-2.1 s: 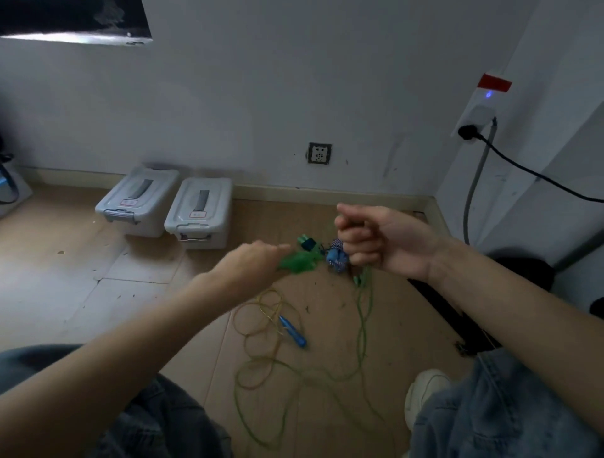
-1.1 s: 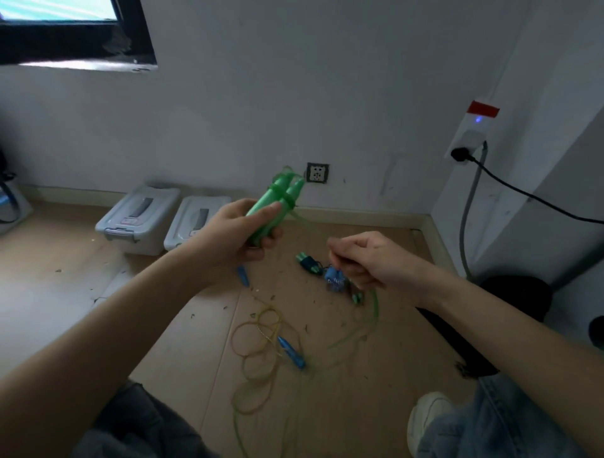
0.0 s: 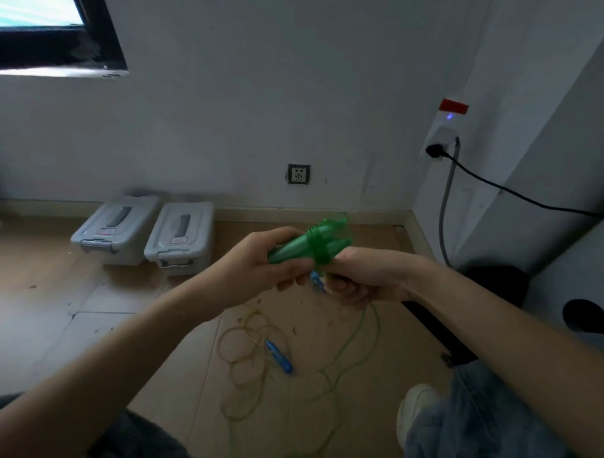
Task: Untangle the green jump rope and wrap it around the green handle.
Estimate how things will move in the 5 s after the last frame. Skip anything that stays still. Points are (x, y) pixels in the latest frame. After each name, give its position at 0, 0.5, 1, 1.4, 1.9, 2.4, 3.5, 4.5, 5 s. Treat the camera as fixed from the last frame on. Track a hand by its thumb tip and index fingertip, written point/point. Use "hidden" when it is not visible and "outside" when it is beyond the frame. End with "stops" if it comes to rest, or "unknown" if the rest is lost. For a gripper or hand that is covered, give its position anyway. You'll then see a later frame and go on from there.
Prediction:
green jump rope with green handles: (316, 243) (260, 199) (334, 328) (327, 252) (285, 215) (322, 310) (328, 295) (313, 235) (268, 193)
left hand: (314, 265)/(319, 254) (262, 216)/(268, 219) (323, 330)/(327, 311) (324, 270)/(321, 250) (282, 232)/(288, 229) (301, 317)/(305, 320) (310, 295)/(309, 300) (293, 244)/(308, 239) (256, 199)/(265, 195)
right hand: (304, 268)/(332, 288) (304, 247)/(313, 272) (329, 236)/(351, 245) (332, 273)/(355, 281) (303, 257)/(311, 283) (329, 231)/(349, 252) (340, 220)/(347, 244) (315, 270)/(322, 277) (292, 265)/(321, 287)

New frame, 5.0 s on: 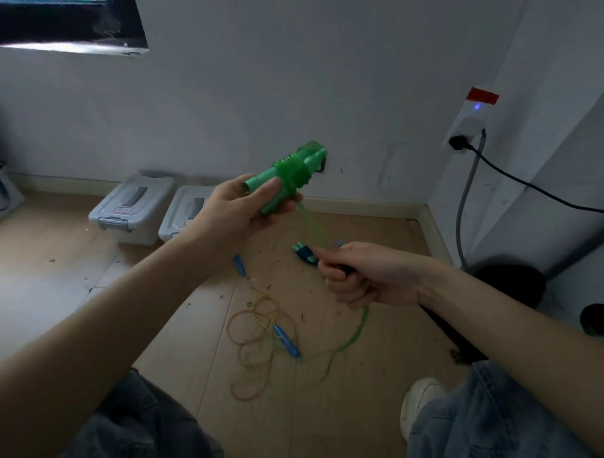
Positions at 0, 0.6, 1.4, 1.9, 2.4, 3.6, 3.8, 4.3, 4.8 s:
green jump rope with green handles: (291, 175) (285, 207) (347, 213) (270, 189) (347, 298) (359, 266) (361, 276) (334, 279) (335, 270)
left hand: (279, 180)/(287, 177) (276, 207)/(266, 210) (322, 225)/(339, 221) (258, 193)/(260, 194) (333, 299)/(328, 300) (342, 267)/(337, 275) (334, 273)/(341, 283) (315, 281)/(331, 266) (327, 262)/(334, 266)
right hand: (312, 249)/(340, 273) (306, 230)/(314, 252) (328, 240)/(370, 269) (312, 251)/(327, 273) (340, 223)/(354, 247) (344, 219)/(376, 242) (342, 232)/(359, 262) (331, 225)/(344, 245) (343, 192)/(350, 219)

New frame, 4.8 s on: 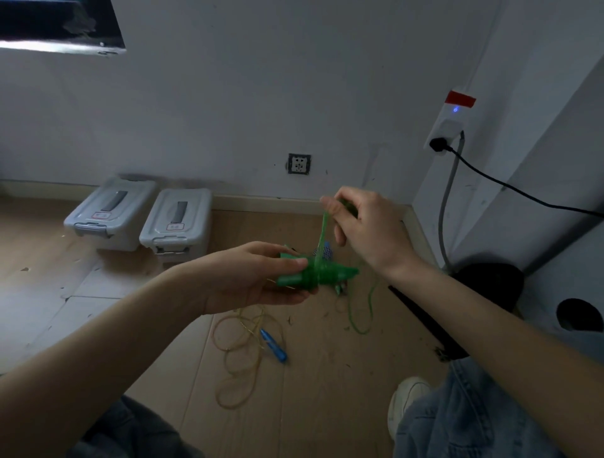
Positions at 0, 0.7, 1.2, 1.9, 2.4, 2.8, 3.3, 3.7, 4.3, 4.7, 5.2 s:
green jump rope with green handles: (316, 274) (314, 286) (328, 283) (301, 209) (269, 223) (320, 256) (286, 216) (295, 255) (291, 240) (280, 241) (303, 257)
left hand: (307, 266)/(316, 270) (307, 286)/(318, 270) (309, 282)/(337, 264) (290, 221)/(296, 208) (273, 229)/(260, 217) (312, 263)/(316, 254) (281, 220)/(281, 214) (295, 271)/(303, 238) (303, 262)/(292, 235) (290, 258)/(278, 232) (306, 240)/(300, 245)
right hand: (323, 195)/(330, 222) (310, 208)/(333, 235) (320, 220)/(353, 249) (311, 227)/(322, 262) (304, 217)/(325, 242) (319, 210)/(335, 241) (296, 242)/(308, 248) (297, 241)/(305, 244) (316, 225)/(325, 235) (321, 211)/(317, 221) (326, 198)/(308, 188)

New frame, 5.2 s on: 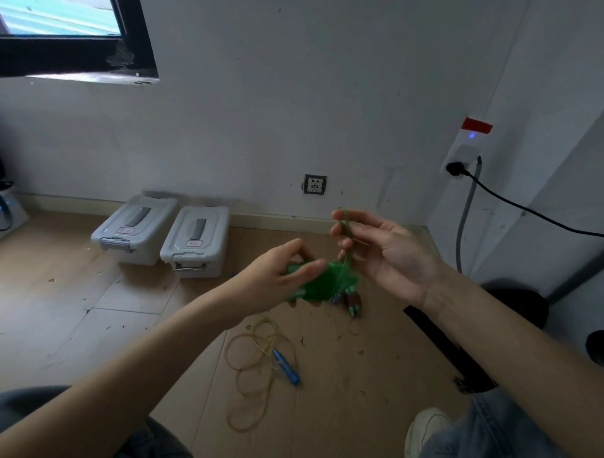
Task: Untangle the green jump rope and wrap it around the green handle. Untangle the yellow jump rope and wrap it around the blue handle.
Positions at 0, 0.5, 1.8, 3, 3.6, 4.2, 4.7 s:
green jump rope with green handles: (324, 281) (307, 251) (320, 261) (293, 317) (315, 325) (315, 296) (315, 296)
yellow jump rope with blue handles: (261, 359) (261, 359) (261, 359) (261, 359) (261, 359) (268, 346) (274, 317)
left hand: (328, 264)/(321, 269) (306, 247)/(313, 241) (326, 271)/(332, 256) (314, 286)/(301, 299) (315, 317)/(305, 325) (268, 362)/(264, 351) (265, 310)/(264, 310)
right hand: (347, 224)/(330, 214) (326, 239)/(329, 234) (335, 250)/(324, 247) (302, 324)/(313, 330) (342, 294)/(342, 298) (295, 350)/(299, 343) (332, 295)/(320, 296)

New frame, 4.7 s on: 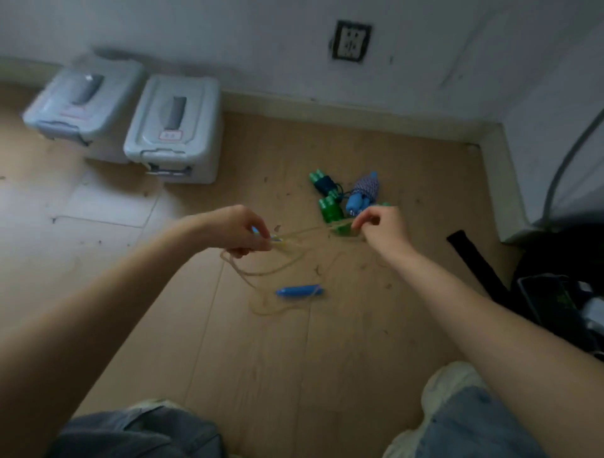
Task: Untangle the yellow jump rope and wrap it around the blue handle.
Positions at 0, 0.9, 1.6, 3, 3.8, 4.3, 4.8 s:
yellow jump rope with blue handles: (283, 260) (361, 382) outside outside hidden outside (362, 457)
left hand: (271, 245)/(269, 244) (392, 214)/(407, 192) (409, 246)/(444, 207) (411, 207)/(444, 280) unknown
right hand: (366, 225)/(351, 228) (499, 70)/(486, 19) (474, 68)/(477, 63) outside/(508, 121) outside/(419, 175) (505, 134)/(448, 184) (495, 161)/(470, 182)

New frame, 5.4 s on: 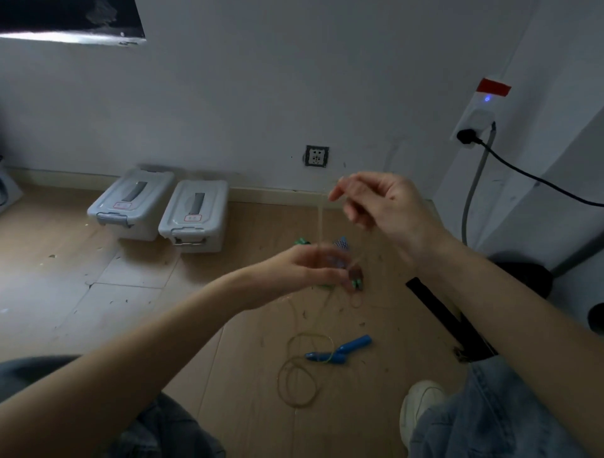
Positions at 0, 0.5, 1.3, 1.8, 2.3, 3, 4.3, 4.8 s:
yellow jump rope with blue handles: (311, 332) (297, 329) (304, 355) (306, 356) (313, 361) (328, 246) (321, 273) (315, 264)
left hand: (348, 276)/(361, 261) (286, 250)/(276, 267) (289, 357)/(282, 359) (296, 367)/(299, 351) (291, 358)/(292, 347) (323, 255)/(337, 227) (320, 292)/(323, 299) (316, 277)/(327, 273)
right hand: (339, 178)/(328, 197) (389, 243)/(395, 239) (336, 340)/(338, 341) (332, 354)/(330, 344) (348, 354)/(345, 343) (311, 241)/(318, 229) (328, 278)/(324, 260) (341, 248)/(329, 239)

